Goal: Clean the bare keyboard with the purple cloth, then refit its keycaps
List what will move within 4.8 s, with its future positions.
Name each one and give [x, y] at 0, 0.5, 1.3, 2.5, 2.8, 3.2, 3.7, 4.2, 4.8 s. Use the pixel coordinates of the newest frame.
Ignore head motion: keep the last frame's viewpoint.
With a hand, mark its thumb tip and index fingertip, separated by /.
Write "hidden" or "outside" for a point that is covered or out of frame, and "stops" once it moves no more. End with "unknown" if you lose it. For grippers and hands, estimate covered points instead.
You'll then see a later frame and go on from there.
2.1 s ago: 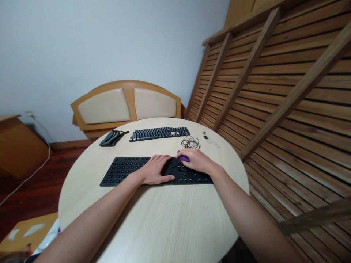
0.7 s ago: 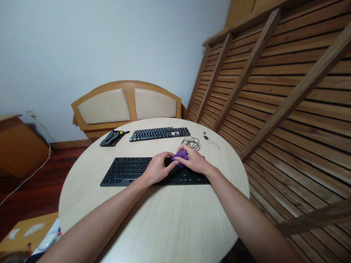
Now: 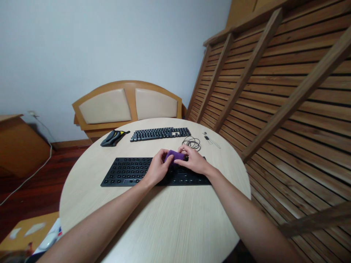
purple cloth: [175, 156] [165, 155] [167, 166] [174, 172] [170, 177] [173, 172] [171, 164] [175, 168] [169, 173]
black keyboard without keycaps: [159, 171] [157, 176] [153, 182] [156, 180] stops
left hand: [173, 155]/[173, 155] [167, 156]/[170, 153] [172, 169]/[171, 169] [172, 176]/[171, 175] [169, 182]/[168, 179] [171, 178]/[170, 176] [173, 167]/[171, 168] [174, 172]/[173, 170] [167, 180]/[167, 181]
right hand: [175, 161]/[177, 154] [181, 173]/[181, 162] [180, 174]/[181, 174] [181, 177]/[177, 177] [181, 178]/[178, 175] [181, 178]/[179, 177] [181, 177]/[183, 178] [181, 178]/[182, 176] [181, 178]/[180, 176]

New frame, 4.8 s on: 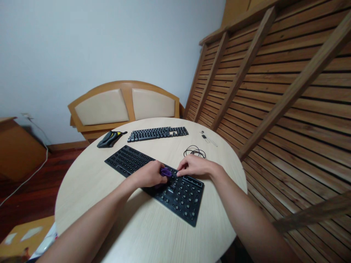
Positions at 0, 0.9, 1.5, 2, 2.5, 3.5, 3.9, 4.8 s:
purple cloth: [166, 172] [155, 170] [159, 168] [172, 167] [177, 161] [161, 176] stops
left hand: [165, 180]/[164, 180] [162, 173]/[157, 175] [164, 169]/[161, 170] [171, 166]/[176, 168] [175, 162]/[179, 161] [159, 181]/[165, 182] [159, 181]/[164, 179] [156, 180]/[164, 179]
right hand: [178, 177]/[178, 175] [177, 170]/[176, 172] [182, 169]/[177, 171] [184, 173]/[180, 172] [184, 174]/[185, 170] [181, 178]/[179, 172] stops

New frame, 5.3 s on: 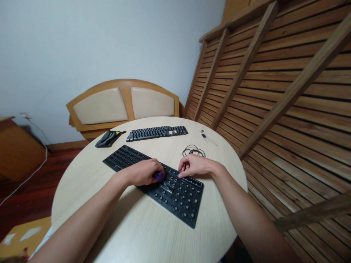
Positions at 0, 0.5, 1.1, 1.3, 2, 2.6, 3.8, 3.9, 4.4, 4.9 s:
purple cloth: [159, 176] [162, 177] [163, 178] [165, 179] [171, 183] [163, 177] [161, 175] [161, 175] [162, 177] [170, 182]
left hand: [156, 179]/[162, 179] [162, 178]/[167, 182] [162, 179]/[166, 182] [165, 182]/[167, 184] [170, 183]/[173, 186] [159, 177]/[163, 181] [158, 180]/[163, 180] [160, 179]/[163, 181] [162, 178]/[165, 182] [170, 184]/[174, 187]

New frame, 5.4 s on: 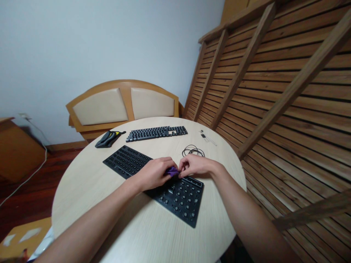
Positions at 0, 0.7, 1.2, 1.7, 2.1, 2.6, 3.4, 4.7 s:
purple cloth: [173, 172] [166, 197] [156, 159] [160, 165] [161, 182] [164, 173] [162, 169] [191, 146]
black keyboard without keycaps: [153, 180] [153, 179] [154, 179] [155, 183] [155, 183] [152, 177] [151, 171] [150, 170]
coiled black keyboard cable: [193, 152] [193, 152] [193, 152] [197, 148] [195, 149] [192, 156] [191, 152] [182, 149]
left hand: [173, 174]/[177, 173] [166, 200]/[165, 200] [159, 163]/[162, 160] [163, 169]/[168, 168] [159, 212]/[164, 181] [166, 199]/[165, 173] [171, 189]/[165, 167] [176, 174]/[173, 157]
right hand: [180, 179]/[180, 174] [180, 179]/[180, 175] [182, 174]/[178, 174] [189, 162]/[185, 163] [190, 155]/[188, 152] [191, 155]/[193, 154] [192, 143]/[190, 154] [191, 143]/[191, 141]

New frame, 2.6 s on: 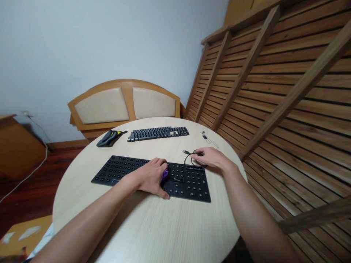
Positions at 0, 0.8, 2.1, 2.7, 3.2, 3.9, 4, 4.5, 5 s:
purple cloth: [165, 174] [164, 170] [193, 148] [187, 155] [190, 164] [190, 168] [191, 171] [190, 162] [198, 167]
coiled black keyboard cable: [194, 157] [193, 153] [186, 151] stops
left hand: [168, 200]/[167, 174] [172, 191]/[166, 168] [178, 175]/[175, 158] [179, 176]/[174, 160] stops
right hand: [192, 157]/[194, 155] [194, 144]/[191, 155] [193, 144]/[193, 142] [187, 158]/[181, 157] [192, 168]/[186, 169] [191, 170]/[185, 172] [193, 172]/[186, 175] [194, 163]/[186, 163] [200, 168]/[194, 167]

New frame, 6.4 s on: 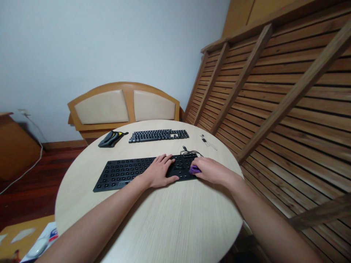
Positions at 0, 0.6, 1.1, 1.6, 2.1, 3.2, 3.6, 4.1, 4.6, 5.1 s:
purple cloth: [195, 169] [193, 168] [194, 168] [192, 169] [193, 167] [192, 177] [188, 171] [181, 168] [187, 165] [191, 174]
right hand: [193, 172]/[193, 172] [194, 171]/[193, 172] [196, 172]/[195, 173] [193, 172]/[191, 175] [194, 170]/[190, 171] [193, 180]/[190, 180] [187, 175]/[182, 175] [180, 169]/[178, 171] [188, 167]/[184, 168] [193, 175]/[189, 176]

